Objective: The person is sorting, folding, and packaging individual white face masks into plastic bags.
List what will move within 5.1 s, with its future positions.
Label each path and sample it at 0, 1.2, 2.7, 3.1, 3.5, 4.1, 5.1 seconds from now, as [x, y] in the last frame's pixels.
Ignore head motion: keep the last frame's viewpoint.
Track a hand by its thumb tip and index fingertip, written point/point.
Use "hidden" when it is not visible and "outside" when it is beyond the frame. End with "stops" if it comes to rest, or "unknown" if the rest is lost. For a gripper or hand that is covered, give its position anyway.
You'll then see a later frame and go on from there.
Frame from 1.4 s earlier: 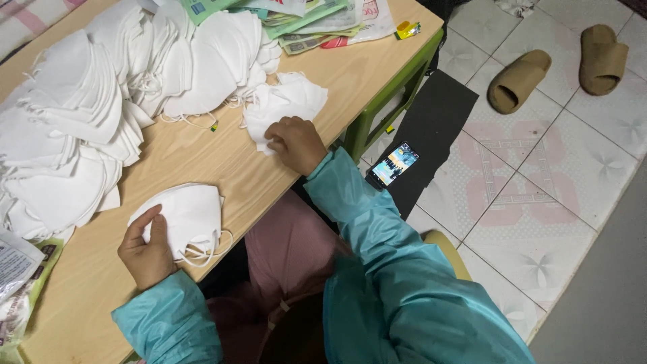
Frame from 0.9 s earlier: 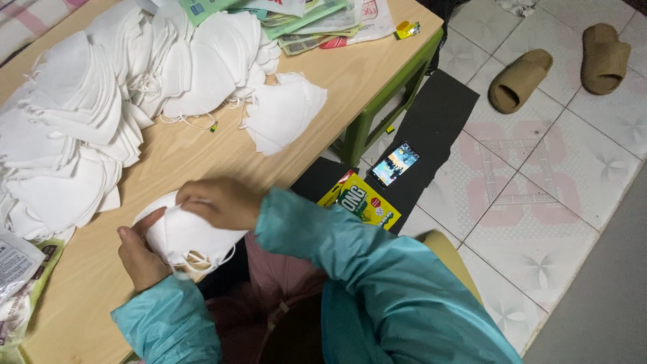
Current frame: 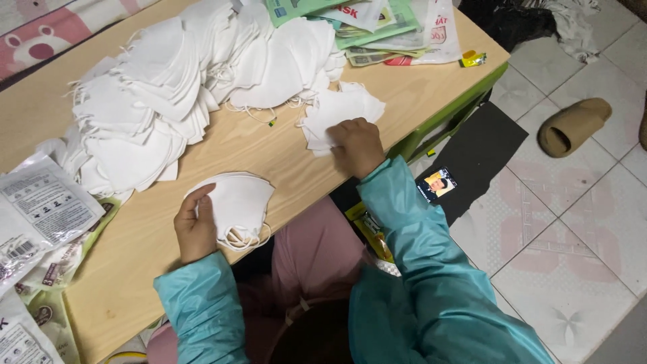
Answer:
stack of white face masks: [238, 207] [237, 210] [231, 215] [244, 213] [244, 211] [244, 212] [240, 220]
white face mask: [332, 119] [287, 153] hidden hidden hidden hidden hidden
white face mask: hidden hidden [277, 187] [247, 208] hidden hidden hidden
white face mask: hidden hidden hidden [328, 128] [328, 127] [280, 151] [243, 207]
left hand: [204, 198]/[210, 186] [211, 198]/[212, 189] [202, 196]/[216, 191] [221, 200]/[217, 197] [214, 200]/[199, 180] [215, 200]/[217, 190] [212, 197]/[216, 190]
right hand: [336, 150]/[331, 137] [312, 138]/[299, 136] [295, 160]/[277, 154] [267, 174]/[255, 162] [350, 142]/[333, 127] [308, 133]/[301, 126] [245, 172]/[240, 166]

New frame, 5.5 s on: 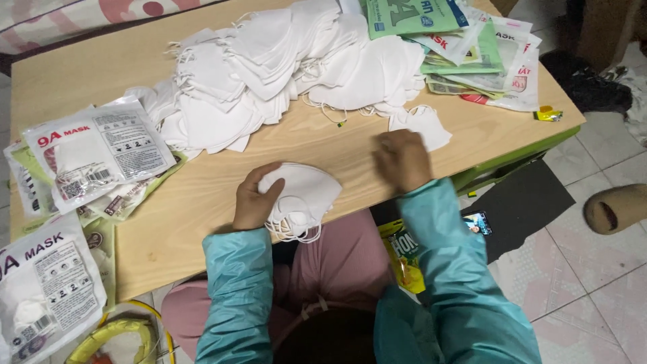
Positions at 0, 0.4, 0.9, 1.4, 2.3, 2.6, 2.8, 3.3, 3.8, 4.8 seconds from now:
stack of white face masks: [302, 199] [302, 201] [299, 199] [295, 199] [287, 194] [288, 178] [282, 192] [286, 191] [290, 189] [284, 189]
white face mask: [422, 127] [416, 128] [399, 136] [295, 193] hidden hidden hidden hidden hidden hidden
left hand: [283, 181]/[279, 163] [283, 181]/[283, 172] [280, 182]/[282, 175] [279, 180]/[279, 178] [262, 176]/[263, 164] [272, 206]/[264, 174] [294, 219]/[266, 169] [298, 203]/[265, 173] [281, 201]/[271, 186] [278, 201]/[269, 187]
right hand: [372, 153]/[372, 137] [401, 150]/[402, 140] [420, 125]/[417, 118] [293, 166]/[286, 151] [308, 199]/[293, 172] [300, 183]/[299, 161] [282, 217]/[280, 167] [294, 202]/[294, 181] [292, 200]/[292, 189] [291, 197]/[294, 188]

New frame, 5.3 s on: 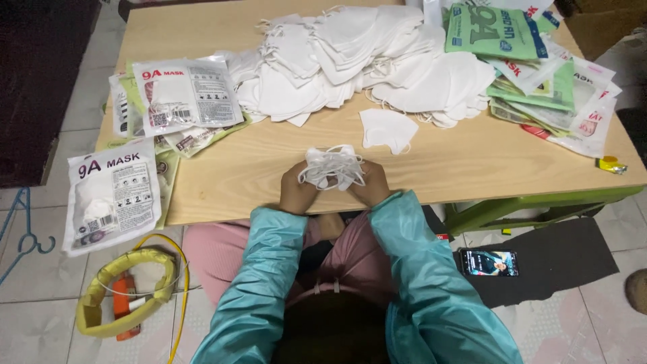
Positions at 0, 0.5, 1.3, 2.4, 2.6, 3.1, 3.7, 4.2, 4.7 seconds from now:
stack of white face masks: [333, 169] [332, 169] [328, 143] [313, 116] stops
left hand: [329, 175]/[324, 159] [330, 176]/[325, 160] [347, 165]/[324, 100] [299, 95]/[306, 95] [301, 99]/[307, 97] stops
right hand: [336, 179]/[339, 168] [337, 179]/[340, 168] [328, 161]/[329, 153] [336, 110]/[335, 85] [337, 109]/[330, 101] [336, 112]/[331, 97] [329, 129]/[323, 93] [334, 111]/[335, 79] [336, 104]/[338, 75]

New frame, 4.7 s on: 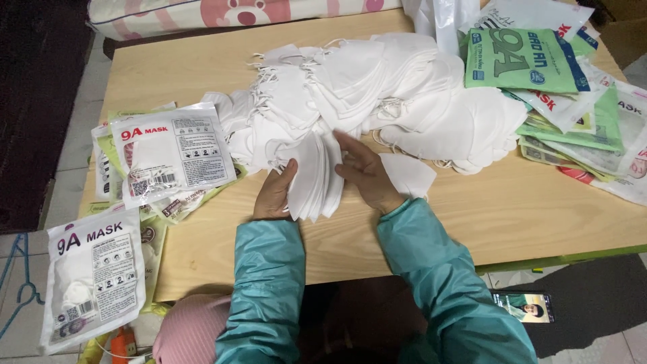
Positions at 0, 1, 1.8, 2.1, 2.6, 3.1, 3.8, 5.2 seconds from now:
left hand: [296, 159]/[302, 149] [299, 158]/[306, 149] [302, 158]/[306, 148] [302, 158]/[306, 148] [301, 160]/[306, 150] [301, 160]/[306, 149] [302, 160]/[307, 151] [322, 175]/[321, 158]
right hand: [338, 165]/[338, 131] [325, 191]/[324, 147] [336, 167]/[324, 154] [335, 168]/[325, 153] [338, 163]/[328, 147] [338, 159]/[333, 135] [336, 162]/[335, 134] [334, 176]/[341, 128]

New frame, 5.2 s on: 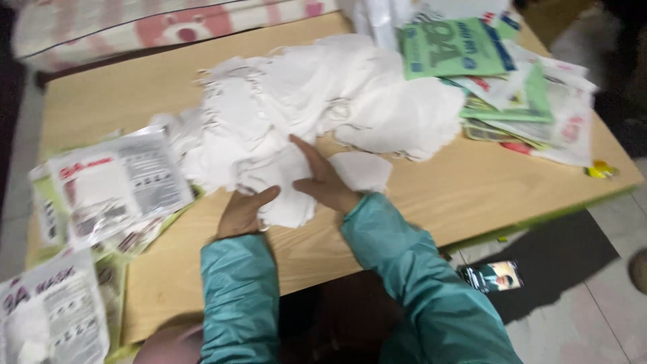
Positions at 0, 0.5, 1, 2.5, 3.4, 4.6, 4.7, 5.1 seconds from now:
stack of white face masks: [280, 187] [286, 188] [292, 188] [175, 189] [389, 208] [398, 213] [398, 214] [334, 239]
green 9A plastic mask bag: [455, 48] [455, 48] [455, 48] [289, 189] [277, 191] [283, 227] [283, 224] [272, 226]
left hand: [281, 187]/[278, 170] [292, 184]/[276, 160] [289, 190]/[277, 174] [177, 196]/[153, 187] [328, 238]/[310, 205] [320, 245]/[319, 247] [319, 243]/[316, 241] [325, 240]/[322, 226]
right hand: [292, 186]/[293, 137] [296, 173]/[300, 137] [433, 104]/[431, 85] [281, 273]/[273, 253] [388, 204]/[397, 188] [407, 212]/[397, 187] [406, 211]/[394, 188] [342, 228]/[331, 218]

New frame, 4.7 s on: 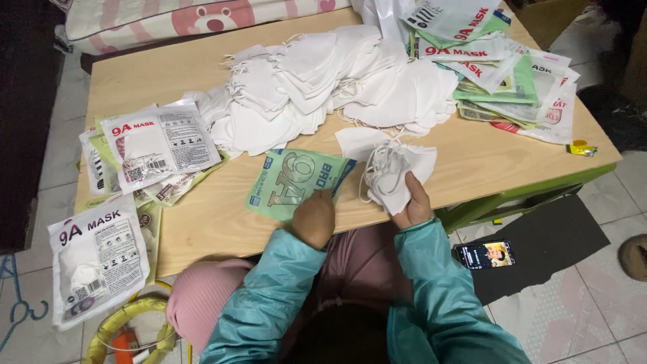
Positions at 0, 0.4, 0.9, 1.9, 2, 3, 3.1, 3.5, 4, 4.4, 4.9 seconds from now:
stack of white face masks: [398, 174] [342, 194] [338, 194] [347, 187] [344, 191] hidden hidden hidden hidden hidden hidden
green 9A plastic mask bag: [298, 183] [289, 183] [286, 188] [283, 173] [283, 172] [309, 186] [310, 185] [333, 197] [266, 206] [44, 237] [93, 229]
left hand: [329, 202]/[326, 201] [335, 198]/[332, 188] [326, 188]/[321, 189] [326, 195]/[327, 176] [326, 194]/[326, 175] [353, 218]/[359, 199] [358, 220]/[363, 202] [289, 202]/[250, 174] [230, 229]/[216, 217] [58, 272]/[44, 261] [191, 249]/[170, 207]
right hand: [405, 170]/[396, 153] [350, 183]/[340, 178] [342, 188]/[355, 173] [337, 182]/[347, 170] [333, 185]/[341, 173] [355, 198]/[348, 186] [366, 204]/[359, 191] [345, 199]/[337, 186] [324, 200]/[314, 188] [346, 192]/[339, 184] [365, 164]/[373, 153]

